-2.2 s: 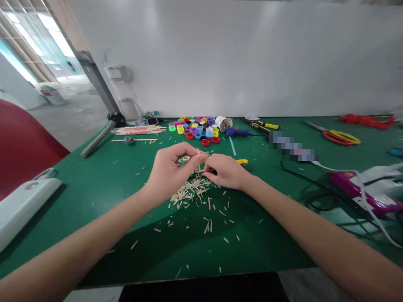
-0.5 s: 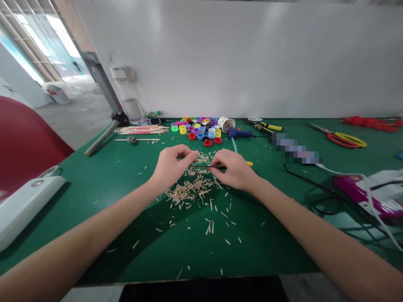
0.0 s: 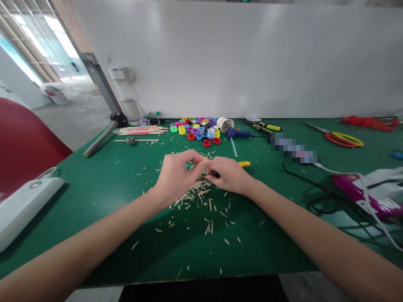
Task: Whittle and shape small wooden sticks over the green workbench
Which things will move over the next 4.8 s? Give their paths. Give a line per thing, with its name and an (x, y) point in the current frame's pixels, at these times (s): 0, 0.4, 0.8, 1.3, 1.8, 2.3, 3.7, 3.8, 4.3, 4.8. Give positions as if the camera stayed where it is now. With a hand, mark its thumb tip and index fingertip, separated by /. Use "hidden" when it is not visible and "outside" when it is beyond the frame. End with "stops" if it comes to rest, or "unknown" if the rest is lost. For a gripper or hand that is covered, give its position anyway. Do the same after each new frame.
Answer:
yellow utility knife: (220, 171) (218, 169) (220, 166) (219, 166) (222, 169) (220, 168) (219, 169) (220, 170) (222, 163) (236, 162)
small wooden stick: (203, 172) (189, 164) (189, 163) (194, 166) (203, 164) (189, 165) (189, 164) (189, 164) (195, 166) (192, 164)
left hand: (208, 162)/(207, 170) (193, 148)/(191, 157) (193, 150)/(192, 159) (198, 156)/(196, 163) (205, 154)/(205, 159) (194, 152)/(193, 158) (193, 149)/(192, 155) (193, 149)/(192, 155) (199, 156)/(198, 162) (216, 165)/(214, 169)
right hand: (207, 174)/(212, 174) (209, 174)/(214, 174) (212, 168)/(217, 168) (209, 169)/(215, 167) (208, 174)/(213, 173) (210, 172)/(217, 171) (209, 175)/(215, 174) (209, 173)/(216, 173) (210, 167)/(218, 167) (205, 175)/(208, 175)

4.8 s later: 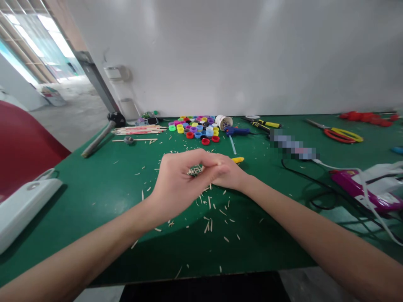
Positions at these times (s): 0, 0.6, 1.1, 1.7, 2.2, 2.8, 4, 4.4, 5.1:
yellow utility knife: (234, 161) (218, 167) (218, 166) (218, 168) (218, 166) (218, 169) (218, 166) (218, 165) (216, 168)
small wooden stick: (190, 164) (187, 162) (191, 165) (198, 165) (190, 164) (194, 164) (191, 167) stops
left hand: (213, 164)/(211, 168) (193, 150)/(188, 158) (197, 157)/(195, 161) (202, 157)/(200, 161) (195, 156)/(193, 159) (198, 156)/(194, 161) (197, 158)/(192, 166) stops
right hand: (204, 174)/(207, 175) (207, 168)/(215, 168) (207, 167)/(214, 167) (204, 171)/(209, 172) (208, 167)/(214, 167) (207, 173)/(213, 173) stops

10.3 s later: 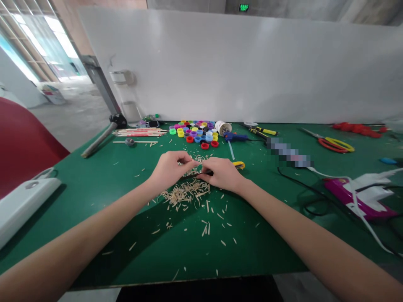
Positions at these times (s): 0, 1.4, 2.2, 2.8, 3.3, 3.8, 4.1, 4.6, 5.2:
left hand: (196, 162)/(191, 168) (195, 160)/(190, 169) (192, 164)/(188, 171) (192, 163)/(191, 169) (192, 164)/(191, 170) (190, 163)/(193, 168) (190, 163)/(195, 165) (186, 161)/(190, 162) (185, 160)/(187, 161)

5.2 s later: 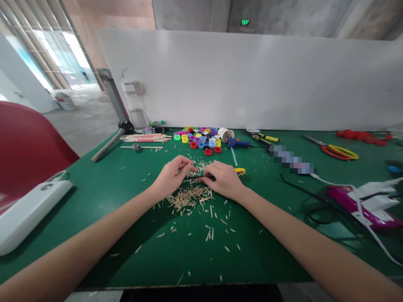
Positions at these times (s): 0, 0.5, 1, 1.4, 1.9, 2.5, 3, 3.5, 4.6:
right hand: (200, 179)/(207, 179) (199, 183)/(204, 175) (202, 179)/(209, 179) (200, 181)/(207, 179) (202, 178)/(210, 179) (200, 181)/(207, 179) (201, 180)/(207, 177) (215, 160)/(214, 158) unknown

